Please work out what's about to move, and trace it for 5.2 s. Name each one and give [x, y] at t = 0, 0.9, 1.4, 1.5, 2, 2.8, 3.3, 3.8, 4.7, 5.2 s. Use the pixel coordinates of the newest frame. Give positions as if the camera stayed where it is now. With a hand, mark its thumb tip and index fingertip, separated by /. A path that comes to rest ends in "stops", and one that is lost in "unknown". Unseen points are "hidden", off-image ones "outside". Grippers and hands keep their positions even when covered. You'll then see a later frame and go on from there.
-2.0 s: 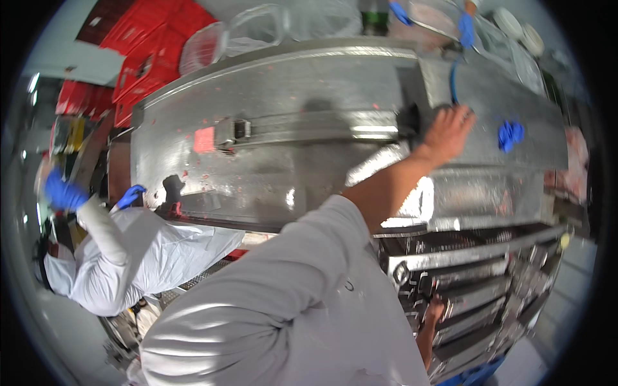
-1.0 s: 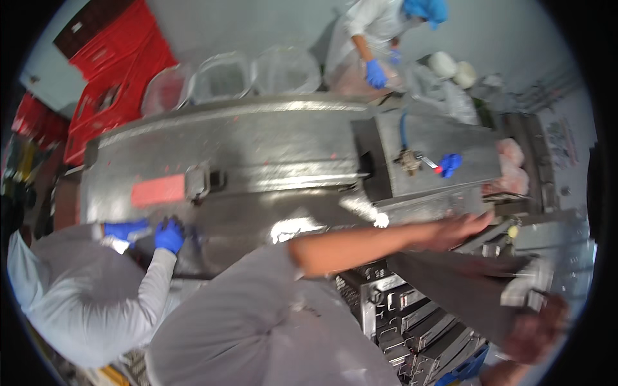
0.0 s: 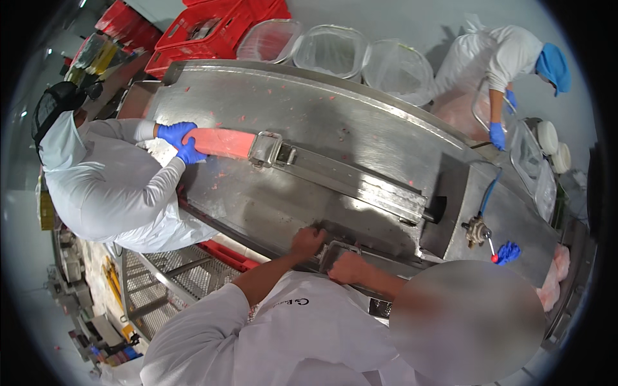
long steel ham mold: [343, 180] [284, 169] [197, 323] [202, 326] [183, 323] [190, 303] [190, 303] hidden hidden hidden
long steel ham mold: [386, 270] [379, 282] [379, 282] [379, 282] [379, 282] [379, 282] [379, 282] [379, 282] [352, 221] [355, 176]
left hand: [325, 230]/[316, 235] [217, 130]/[216, 122] [180, 334]/[170, 330] [206, 334]/[186, 326] [199, 329]/[197, 333] [199, 301]/[200, 304] [244, 311]/[247, 305] [212, 288]/[209, 284] [313, 154]/[307, 156] [308, 145]/[298, 139]
right hand: [334, 277]/[340, 275] [332, 192]/[344, 153] [233, 309]/[216, 291] [218, 317]/[202, 307] [174, 287]/[157, 279] [168, 288]/[158, 281] [182, 293]/[181, 291] [221, 309]/[223, 304] [430, 263]/[425, 273] [447, 182]/[451, 188]

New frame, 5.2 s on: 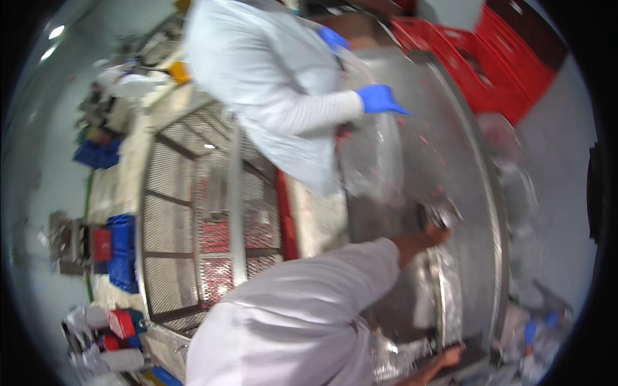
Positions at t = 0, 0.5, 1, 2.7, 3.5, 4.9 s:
long steel ham mold: [446, 285] [445, 285] [441, 315] [448, 279] [448, 279] [260, 240]
long steel ham mold: hidden hidden hidden outside [384, 364] [384, 364]
left hand: [447, 230]/[447, 218] [454, 245]/[457, 241] [444, 315]/[458, 307] outside [424, 264]/[422, 257] [236, 230]/[232, 194]
right hand: [462, 347]/[457, 352] [457, 357]/[448, 355] [452, 372]/outside outside [386, 301]/[394, 300] [291, 267]/[293, 238]

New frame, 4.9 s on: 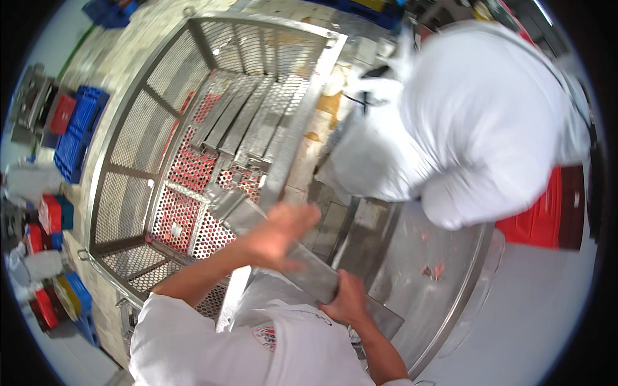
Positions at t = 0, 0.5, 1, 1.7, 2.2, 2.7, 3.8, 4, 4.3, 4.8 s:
long steel ham mold: [304, 265] [215, 141] [190, 131] [205, 123] [199, 112] hidden hidden hidden hidden hidden
long steel ham mold: [338, 381] [338, 381] [338, 381] [338, 381] [338, 381] [338, 381] [406, 328] [400, 328] [395, 325] [394, 318]
left hand: [298, 261]/[314, 215] [202, 185]/[194, 171] [183, 157]/[176, 148] [188, 144]/[185, 153] [190, 177]/[189, 178] [352, 289]/[359, 285] [439, 290]/[447, 279] [428, 302]/[447, 287] [421, 322]/[443, 315] outside
right hand: [324, 303]/[339, 276] [280, 158]/[293, 128] [286, 153]/[308, 127] [289, 154]/[313, 129] [286, 159]/[301, 129] [307, 263]/[315, 253] [386, 381]/[378, 381] [382, 379]/[376, 378] outside outside

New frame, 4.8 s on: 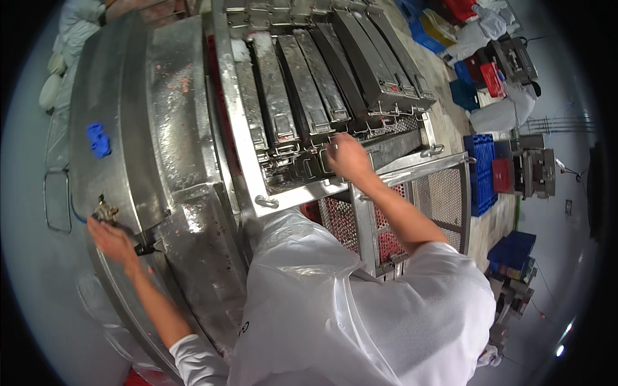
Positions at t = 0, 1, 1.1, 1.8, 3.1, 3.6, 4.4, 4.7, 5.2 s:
long steel ham mold: [178, 286] [184, 277] [184, 277] [184, 277] [194, 298] [189, 307] [322, 310] [361, 302] [403, 254]
long steel ham mold: [381, 152] [366, 78] [341, 81] [198, 252] [210, 238] stops
valve lever with red knob: [99, 222] [99, 192] stops
left hand: [102, 220]/[90, 212] [121, 159]/[111, 150] [130, 173]/[118, 162] [170, 274]/[179, 262] [201, 348]/[202, 364] [201, 366]/[203, 365] [372, 338]/[380, 351] [376, 285]/[387, 293] [400, 243]/[403, 240]
right hand: [324, 153]/[333, 152] [522, 23]/[522, 7] [510, 23]/[511, 4] [213, 283]/[205, 278] [193, 306]/[167, 316] [191, 308]/[163, 317] [321, 327]/[326, 343] [370, 304]/[384, 304] [367, 326]/[371, 340]

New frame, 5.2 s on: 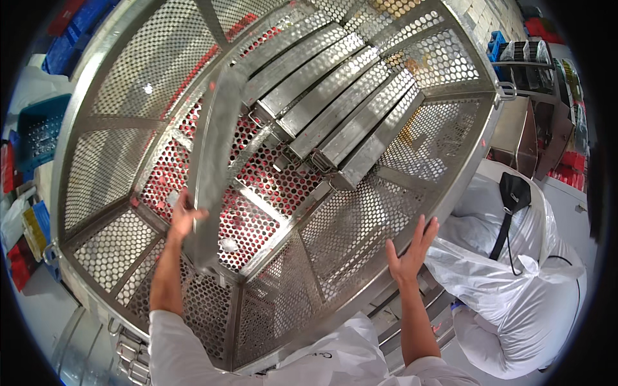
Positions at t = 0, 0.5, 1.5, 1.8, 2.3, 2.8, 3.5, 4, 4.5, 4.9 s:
long steel ham mold: [212, 164] [249, 39] stops
long steel ham mold: [332, 385] [332, 385] [332, 385] [332, 385] [335, 380] [395, 371] [389, 379] [392, 381] stops
left hand: [205, 214]/[196, 190] [216, 95]/[205, 62] [438, 364]/[446, 339] [380, 383]/[382, 373] [391, 380]/[392, 376] [417, 357]/[422, 355] [402, 375]/[411, 373] outside outside outside
right hand: [389, 242]/[423, 217] [393, 244]/[422, 217] [438, 376]/[451, 355] outside outside outside outside [252, 349]/[248, 347] outside outside

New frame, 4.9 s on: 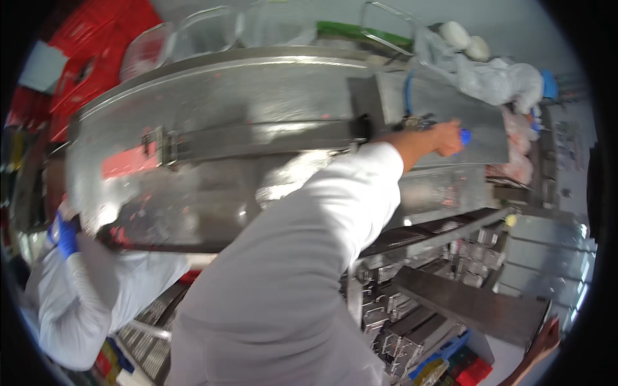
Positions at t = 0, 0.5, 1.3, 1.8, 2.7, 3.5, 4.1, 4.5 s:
long steel ham mold: [256, 140] [256, 140] [256, 140] [246, 142] [187, 174] [205, 349] [178, 324] [169, 330]
long steel ham mold: [473, 304] [361, 211] [344, 208] [344, 208] [344, 208] hidden hidden hidden
left hand: [442, 155]/[446, 154] [370, 189]/[390, 207] [220, 188]/[209, 180] [194, 159]/[170, 151] [128, 184]/[127, 181] [238, 352]/[226, 354] [188, 320]/[190, 326] [172, 326]/[172, 331]
right hand: [552, 317]/[547, 322] [344, 255]/[351, 250] [262, 199]/[260, 178] [269, 160]/[275, 125] [261, 163]/[247, 128] [200, 341]/[188, 349] [189, 336]/[168, 333] [189, 337]/[170, 334]

